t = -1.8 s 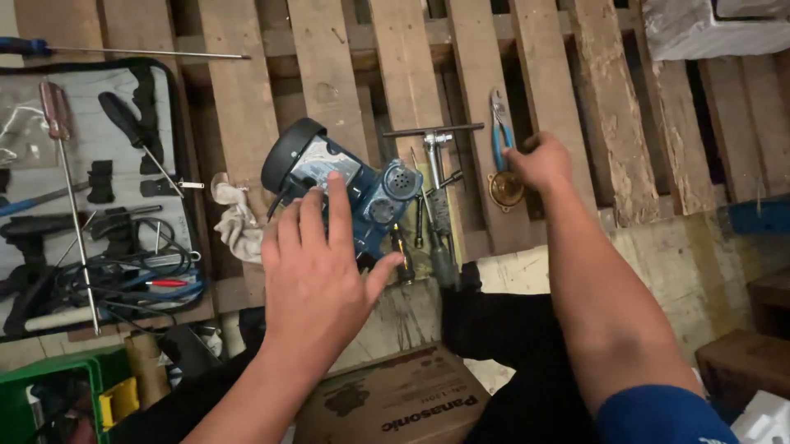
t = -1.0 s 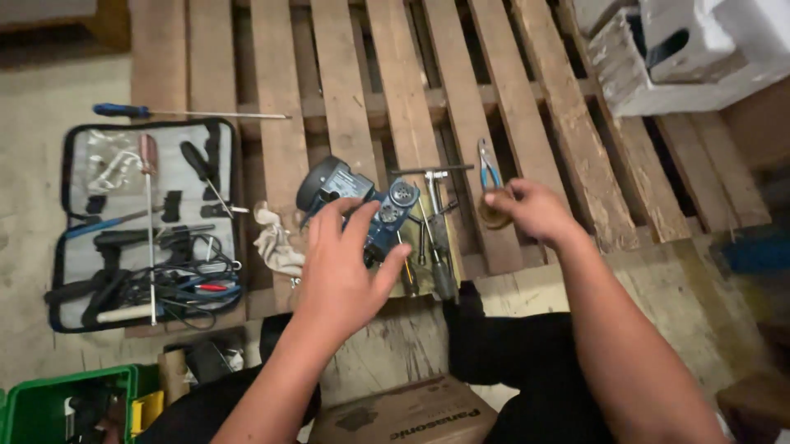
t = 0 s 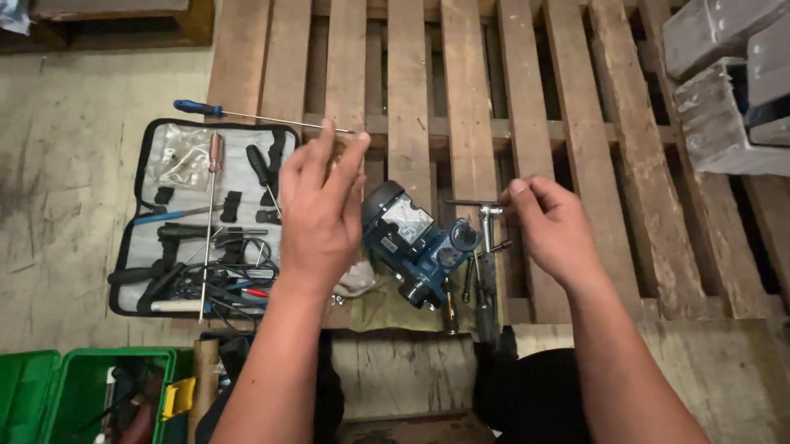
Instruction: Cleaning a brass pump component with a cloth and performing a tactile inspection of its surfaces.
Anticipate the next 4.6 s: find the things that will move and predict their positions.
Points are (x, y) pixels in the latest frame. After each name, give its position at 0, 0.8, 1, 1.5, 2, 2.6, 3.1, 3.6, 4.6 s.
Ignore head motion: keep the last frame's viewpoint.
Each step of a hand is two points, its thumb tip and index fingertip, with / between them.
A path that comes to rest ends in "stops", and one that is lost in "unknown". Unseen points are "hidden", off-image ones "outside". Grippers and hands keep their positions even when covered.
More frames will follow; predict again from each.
round brass pump cover: (338, 158) (415, 250) (415, 256) (435, 242) (413, 261) (411, 263) (415, 262) (288, 211) (296, 214)
stained white cloth: (355, 277) (355, 277) (355, 277) (355, 277) (355, 277) (355, 277) (355, 277) (355, 277) (306, 275)
small gray sandpaper piece: (504, 199) (455, 244) (435, 253) (469, 237) (440, 264) (441, 265) (470, 311) (489, 343) hidden
left hand: (360, 175)/(366, 139) (376, 207)/(434, 212) (392, 223)/(438, 219) (410, 235)/(444, 215) (389, 216)/(429, 239) (383, 209)/(426, 249) (384, 205)/(428, 242) (210, 184)/(286, 190) (215, 179)/(289, 190)
right hand: (516, 185)/(501, 196) (451, 231)/(462, 203) (432, 244)/(436, 215) (470, 217)/(477, 193) (432, 255)/(419, 237) (430, 261)/(424, 238) (444, 224)/(436, 227) (480, 341)/(484, 334) (336, 303)/(339, 296)

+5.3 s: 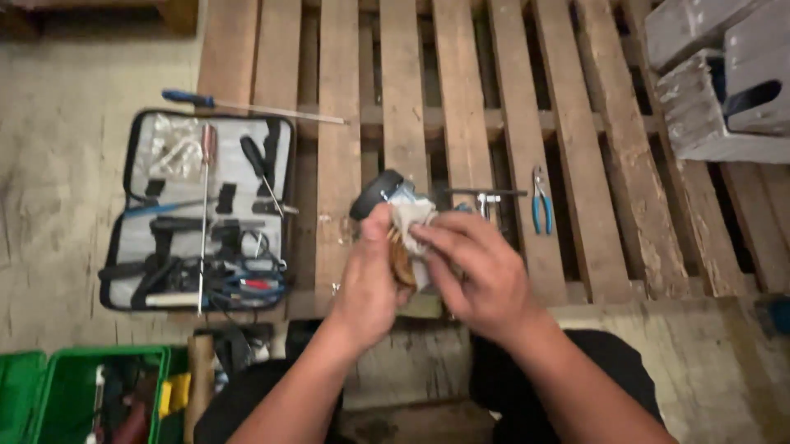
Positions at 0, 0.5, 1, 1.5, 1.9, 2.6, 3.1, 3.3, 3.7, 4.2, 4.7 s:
round brass pump cover: (401, 257) (417, 242) (433, 227) (417, 229) (419, 232) (431, 228) (432, 248) (444, 223) (419, 246) (442, 221) (423, 240)
stained white cloth: (415, 231) (463, 203) (516, 178) (470, 221) (484, 207) (518, 207) (505, 206) (543, 182) (480, 192) (509, 177) (491, 215)
left hand: (366, 230)/(421, 233) (383, 218)/(436, 255) (374, 212)/(429, 226) (369, 206)/(425, 209) (386, 213)/(424, 203) (411, 231)/(428, 219) (405, 225)/(442, 218) (394, 222)/(442, 218) (380, 223)/(435, 219) (393, 231)/(435, 216) (394, 234)/(438, 227)
right hand: (423, 249)/(414, 228) (425, 269)/(430, 267) (407, 282)/(401, 275) (457, 229)/(454, 205) (443, 246)/(433, 232) (432, 267)/(425, 258) (460, 225)/(464, 209) (421, 268)/(419, 262) (431, 231)/(431, 218) (418, 269)/(410, 261) (432, 235)/(444, 232)

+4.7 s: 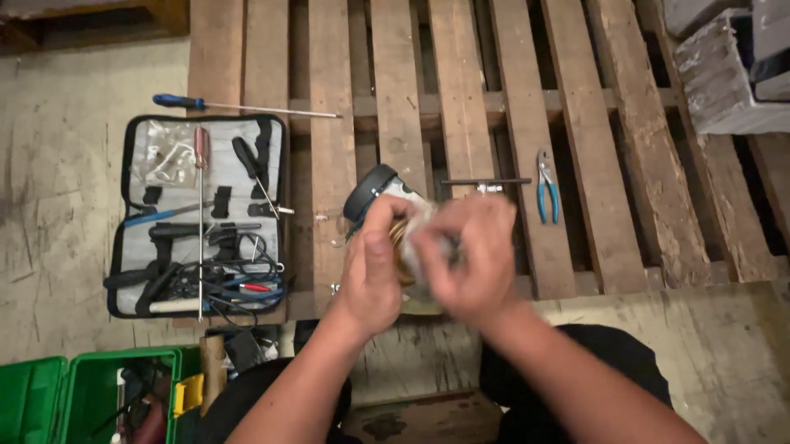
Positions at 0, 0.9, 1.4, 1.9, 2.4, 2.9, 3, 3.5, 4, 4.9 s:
round brass pump cover: (402, 243) (420, 257) (484, 197) (442, 215) (450, 224) (439, 214) (429, 204) (423, 205) (434, 211) (426, 208)
stained white cloth: (421, 241) (442, 283) (479, 244) (430, 243) (435, 251) (433, 242) (429, 241) (423, 244) (455, 232) (433, 242)
left hand: (366, 241)/(422, 227) (367, 218)/(432, 231) (459, 287)/(450, 234) (405, 221)/(398, 184) (412, 220)/(420, 200) (395, 212)/(394, 186) (392, 209)/(387, 178) (383, 214)/(394, 213) (383, 221)/(414, 218) (401, 232)/(405, 226)
right hand: (415, 236)/(427, 232) (448, 217)/(436, 222) (522, 171)/(502, 182) (454, 221)/(460, 211) (484, 214)/(472, 209) (492, 202)/(485, 191) (471, 220)/(474, 178) (457, 224)/(445, 214) (502, 198)/(524, 182) (447, 249)/(457, 236)

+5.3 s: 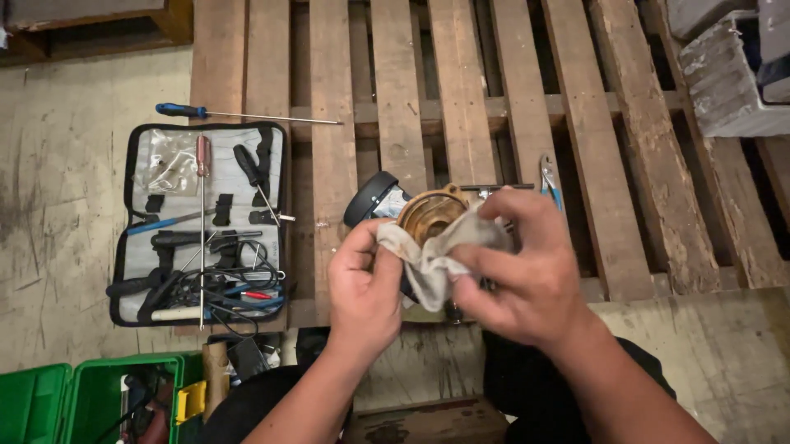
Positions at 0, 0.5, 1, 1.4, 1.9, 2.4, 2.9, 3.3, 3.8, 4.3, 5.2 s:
round brass pump cover: (433, 221) (429, 227) (440, 229) (455, 246) (444, 236) (442, 254) (435, 248) (428, 244) (440, 246) (407, 218) (438, 225)
stained white cloth: (437, 257) (424, 263) (441, 258) (445, 271) (442, 268) (452, 272) (456, 301) (438, 274) (456, 268) (442, 247) (443, 256)
left hand: (395, 236)/(406, 235) (392, 239)/(403, 233) (417, 249)/(427, 241) (421, 267)/(430, 241) (418, 259)/(430, 253) (431, 277)/(448, 259) (444, 299)/(439, 295) (404, 252)/(419, 254) (413, 263)/(440, 244) (380, 249)/(389, 211) (424, 265)/(423, 225)
right hand: (451, 269)/(454, 257) (448, 275)/(457, 260) (458, 252)/(471, 208) (456, 269)/(461, 222) (467, 243)/(450, 227) (457, 247)/(456, 254) (443, 270)/(475, 289) (464, 251)/(443, 251) (487, 229)/(465, 248) (493, 243)/(502, 232) (481, 223)/(476, 211)

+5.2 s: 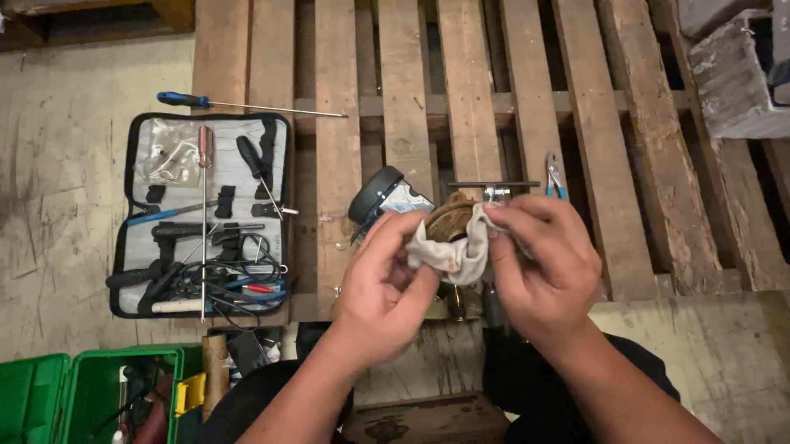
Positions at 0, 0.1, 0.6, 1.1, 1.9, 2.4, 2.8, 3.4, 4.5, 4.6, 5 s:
round brass pump cover: (449, 221) (441, 215) (448, 217) (414, 196) (430, 207) (439, 214) (444, 219) (436, 202) (455, 192) (463, 197) (468, 200)
stained white cloth: (453, 253) (446, 249) (446, 251) (463, 245) (433, 242) (419, 247) (445, 252) (428, 243) (457, 235) (469, 237) (466, 244)
left hand: (433, 262)/(434, 221) (427, 254)/(429, 210) (427, 254)/(431, 208) (388, 231)/(383, 195) (421, 247)/(404, 212) (411, 246)/(404, 220) (422, 258)/(421, 221) (417, 249)/(417, 216) (414, 234)/(421, 199) (439, 250)/(431, 203) (434, 250)/(434, 207)
right hand: (493, 220)/(488, 208) (485, 225)/(478, 213) (486, 228)/(477, 216) (565, 275)/(544, 279) (457, 264)/(469, 226) (431, 276)/(440, 262) (485, 253)/(495, 239) (457, 248)/(441, 228) (493, 227)/(473, 217) (506, 224)/(486, 213) (494, 245)/(484, 205)

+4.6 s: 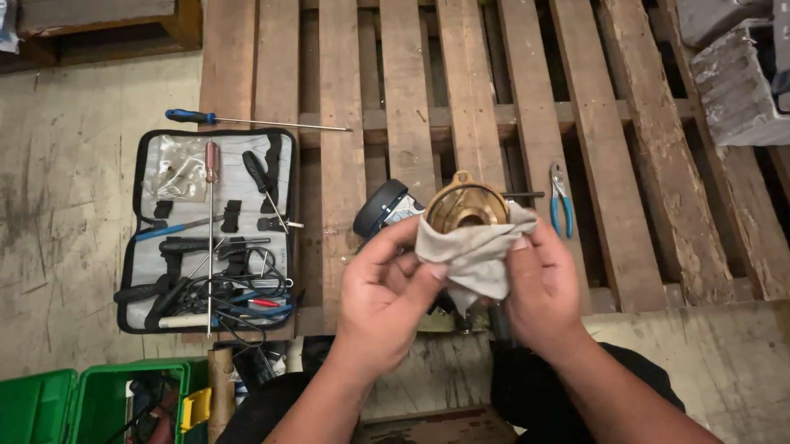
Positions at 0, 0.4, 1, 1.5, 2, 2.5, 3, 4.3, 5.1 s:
round brass pump cover: (467, 213) (472, 216) (457, 254) (451, 254) (457, 255) (471, 208) (430, 242) (339, 230) (341, 230)
stained white cloth: (474, 253) (473, 262) (446, 293) (455, 301) (464, 301) (462, 258) (447, 297) (558, 257) (495, 229)
left hand: (444, 268)/(435, 220) (439, 268)/(438, 224) (403, 248)/(423, 268) (431, 249)/(424, 286) (440, 257)/(446, 276) (399, 248)/(411, 269) (406, 234)/(423, 224) (333, 209)/(329, 219) (333, 204)/(338, 221)
right hand: (511, 240)/(491, 228) (499, 261)/(488, 220) (481, 272)/(441, 249) (461, 261)/(465, 294) (473, 253)/(474, 286) (512, 210)/(488, 206) (461, 253)/(452, 220) (555, 209)/(557, 208) (442, 344)/(455, 340)

